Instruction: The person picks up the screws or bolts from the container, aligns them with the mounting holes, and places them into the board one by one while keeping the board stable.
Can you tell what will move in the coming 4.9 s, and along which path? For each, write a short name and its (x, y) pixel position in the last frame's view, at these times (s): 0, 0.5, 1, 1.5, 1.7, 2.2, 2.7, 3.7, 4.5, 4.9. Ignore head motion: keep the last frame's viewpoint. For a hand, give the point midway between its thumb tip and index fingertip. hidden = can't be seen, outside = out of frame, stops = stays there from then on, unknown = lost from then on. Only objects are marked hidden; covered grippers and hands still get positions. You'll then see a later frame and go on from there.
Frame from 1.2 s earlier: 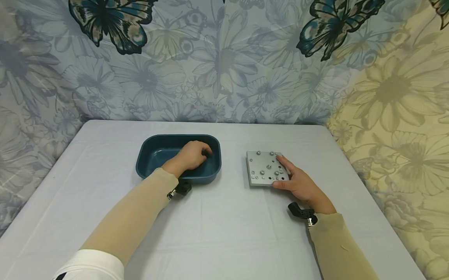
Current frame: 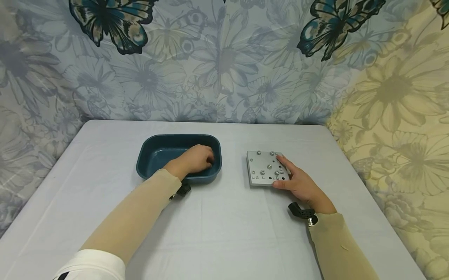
dark screw: hidden (207, 153) (212, 149) (219, 147) (222, 148) (239, 153) (259, 170) (270, 175) stops
left hand: (219, 165) (220, 156) (220, 150) (225, 146) (230, 147) (246, 154) (268, 167) (279, 172) (280, 174) (281, 162)

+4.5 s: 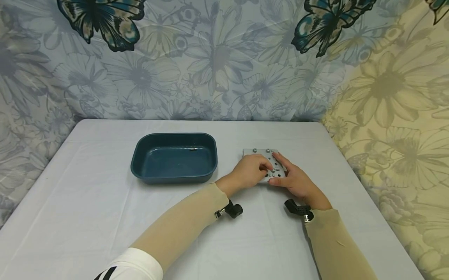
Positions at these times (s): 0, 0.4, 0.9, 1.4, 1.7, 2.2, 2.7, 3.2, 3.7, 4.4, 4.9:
silver screw: (193, 149) (193, 149) (193, 149) (193, 149) hidden hidden hidden hidden hidden (198, 142) (231, 142)
left hand: (276, 171) (277, 160) (220, 140) (199, 147) (202, 150) (204, 153) (208, 156) (208, 159) (207, 160) (206, 143) (237, 142)

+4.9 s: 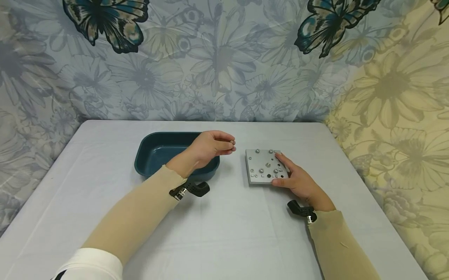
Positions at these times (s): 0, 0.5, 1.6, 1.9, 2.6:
silver screw: (234, 143) (260, 147) (275, 153) stops
left hand: (240, 143) (269, 148) (282, 153) (281, 155) (283, 151)

